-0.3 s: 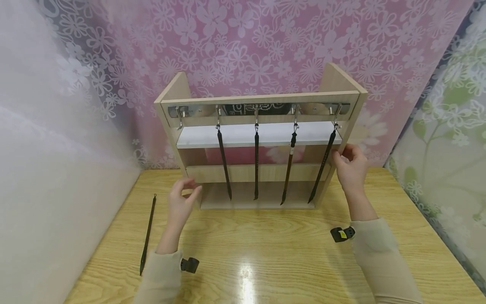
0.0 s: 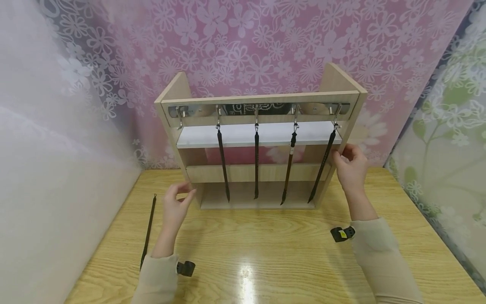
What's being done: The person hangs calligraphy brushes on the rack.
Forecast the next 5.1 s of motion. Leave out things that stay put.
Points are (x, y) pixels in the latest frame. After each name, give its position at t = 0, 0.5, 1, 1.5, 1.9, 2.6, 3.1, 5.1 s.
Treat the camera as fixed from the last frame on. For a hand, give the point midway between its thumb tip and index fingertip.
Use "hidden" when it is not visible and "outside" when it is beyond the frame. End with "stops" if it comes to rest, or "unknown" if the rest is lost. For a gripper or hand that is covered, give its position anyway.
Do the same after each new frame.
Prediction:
left hand: (200, 188) (191, 195) (181, 203) (173, 208) (168, 212) (161, 217) (161, 224) unknown

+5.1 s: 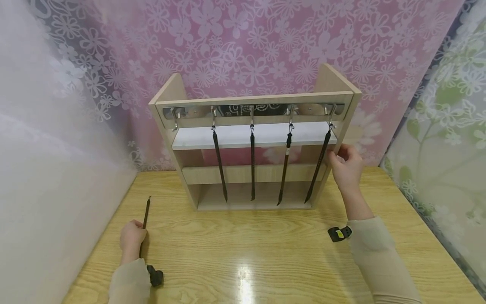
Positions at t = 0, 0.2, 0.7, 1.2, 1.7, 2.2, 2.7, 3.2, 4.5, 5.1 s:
dark calligraphy brush: hidden hidden hidden hidden (155, 202) (162, 187) (173, 180) (175, 179) (177, 180) (175, 183)

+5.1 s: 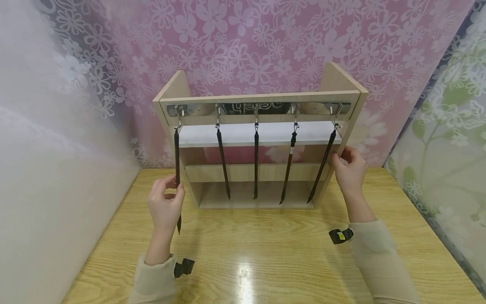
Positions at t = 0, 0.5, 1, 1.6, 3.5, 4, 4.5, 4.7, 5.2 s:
dark calligraphy brush: (178, 181) (176, 182) (175, 182) (176, 180) (183, 177) (182, 177) (184, 179) (185, 177) (191, 170)
left hand: (187, 180) (185, 181) (185, 181) (186, 183) (192, 180) (190, 180) (194, 179) (196, 178) (201, 172)

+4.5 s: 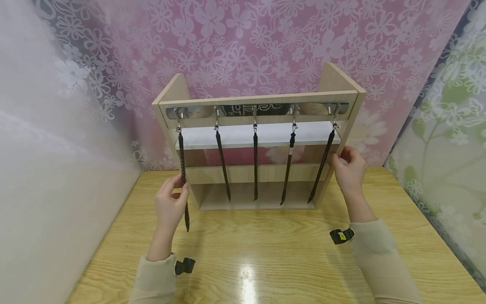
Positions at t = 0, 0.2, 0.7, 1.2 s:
dark calligraphy brush: (184, 181) (185, 179) (191, 171) hidden
left hand: (194, 180) (196, 179) (201, 174) unknown

